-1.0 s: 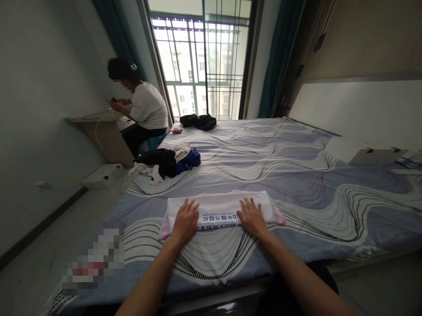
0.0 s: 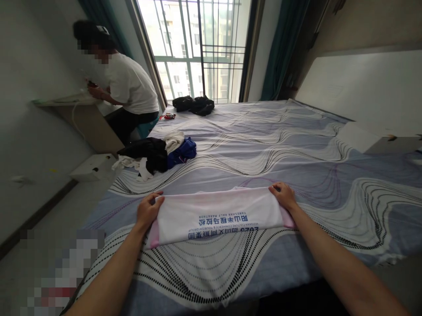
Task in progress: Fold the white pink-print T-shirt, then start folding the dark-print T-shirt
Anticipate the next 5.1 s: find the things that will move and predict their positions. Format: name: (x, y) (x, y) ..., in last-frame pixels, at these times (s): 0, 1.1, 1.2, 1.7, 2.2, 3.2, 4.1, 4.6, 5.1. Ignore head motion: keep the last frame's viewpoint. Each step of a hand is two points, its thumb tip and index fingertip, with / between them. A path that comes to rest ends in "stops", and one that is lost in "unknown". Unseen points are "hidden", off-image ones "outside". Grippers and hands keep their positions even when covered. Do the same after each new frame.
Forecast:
white pink-print T-shirt: (220, 216) (218, 210) (218, 210) (217, 213) (218, 212) (223, 212) (251, 204) (236, 219) (227, 225)
left hand: (162, 197)/(162, 199) (185, 199)/(184, 190) (175, 200)/(174, 190) (160, 200)/(159, 207) (159, 213)/(158, 201) (151, 222)/(154, 209) (230, 229)/(226, 213) (201, 237)/(206, 219) (197, 250)/(198, 230)
right hand: (270, 187)/(270, 188) (245, 194)/(250, 183) (260, 190)/(262, 181) (273, 192)/(275, 194) (238, 206)/(244, 191) (183, 207)/(179, 210) (265, 210)/(269, 208) (252, 230)/(254, 225) (246, 224)/(248, 219)

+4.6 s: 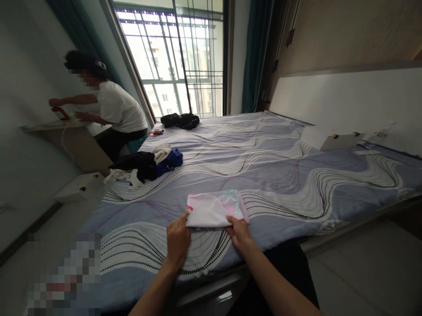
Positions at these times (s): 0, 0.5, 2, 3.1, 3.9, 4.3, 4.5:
white pink-print T-shirt: (216, 209) (209, 215) stops
left hand: (187, 226)/(191, 211) (184, 238)/(184, 222) (207, 207)/(206, 196) (198, 225)/(201, 210) (205, 212)/(202, 201) (204, 214)/(202, 202) (195, 214)/(189, 202)
right hand: (227, 215)/(230, 212) (223, 211)/(224, 208) (212, 204)/(216, 193) (212, 221)/(213, 206) (219, 207)/(222, 196) (214, 208)/(218, 197) (222, 205)/(231, 193)

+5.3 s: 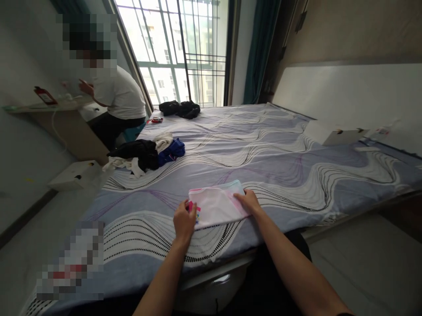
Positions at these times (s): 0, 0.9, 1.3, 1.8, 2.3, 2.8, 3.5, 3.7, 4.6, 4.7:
white pink-print T-shirt: (218, 204) (261, 177) (271, 181) (273, 178) stops
left hand: (193, 203)/(188, 199) (257, 150)/(254, 152) (258, 163)/(249, 167) (255, 157)/(252, 159) (267, 166)/(267, 157) (265, 165)/(266, 161) (264, 165)/(264, 160) (262, 171)/(260, 163) (194, 205)/(192, 192) (192, 198)/(190, 186)
right hand: (234, 194)/(236, 194) (285, 182)/(286, 184) (282, 189)/(283, 188) (292, 182)/(295, 183) (291, 182)/(297, 174) (266, 166)/(266, 161) unknown

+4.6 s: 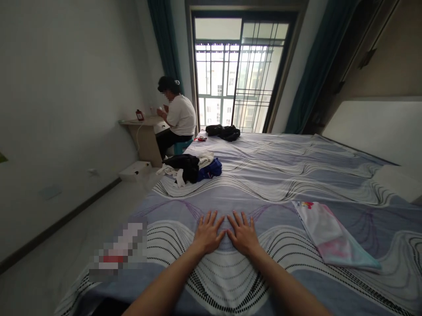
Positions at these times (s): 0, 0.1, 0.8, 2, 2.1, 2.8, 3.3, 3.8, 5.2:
cream dark-print T-shirt: (206, 161) (206, 161) (205, 161) (225, 199) (225, 199) (231, 227) (250, 243) (242, 244) (234, 264)
left hand: (225, 232)/(225, 217) (224, 222)/(223, 208) (215, 168)/(209, 161) (225, 224)/(232, 219) (222, 222)/(228, 215) (227, 258)/(235, 257) (236, 244)/(242, 229) (196, 237)/(200, 239) (219, 267)/(221, 262)
right hand: (227, 230)/(227, 215) (226, 226)/(228, 212) (227, 223)/(228, 208) (233, 219)/(240, 202) (234, 220)/(237, 204) (238, 247)/(239, 235) (265, 247)/(263, 230) (282, 235)/(281, 240) (250, 250)/(249, 240)

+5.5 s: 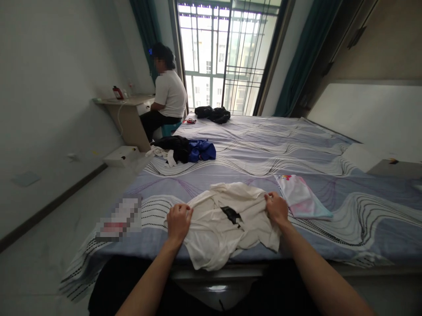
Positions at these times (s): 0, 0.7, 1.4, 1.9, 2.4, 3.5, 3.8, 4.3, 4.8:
cream dark-print T-shirt: (228, 222) (225, 219) (229, 214) (242, 236) (240, 230) (228, 240) (231, 238) (231, 235) (229, 230)
left hand: (192, 210)/(189, 209) (221, 259)/(214, 274) (189, 214)/(190, 213) (212, 208)/(196, 204) (184, 192)/(182, 202) (157, 228)/(155, 227) (195, 189)/(197, 187) (201, 188)/(200, 194) (202, 191)/(197, 193)
right hand: (265, 197)/(266, 198) (256, 194)/(257, 185) (253, 200)/(253, 198) (243, 208)/(250, 199) (260, 184)/(260, 184) (257, 264)/(250, 259) (265, 188)/(271, 180) (270, 189)/(270, 191) (266, 189)/(266, 188)

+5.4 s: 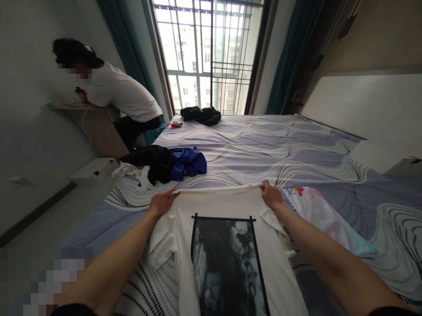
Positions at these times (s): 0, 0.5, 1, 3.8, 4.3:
cream dark-print T-shirt: (224, 259) (220, 235) (220, 235) (225, 266) (225, 266)
left hand: (178, 192)/(176, 192) (181, 175)/(177, 178) unknown
right hand: (263, 186)/(263, 184) (250, 167)/(251, 166) (261, 179)/(262, 174) unknown

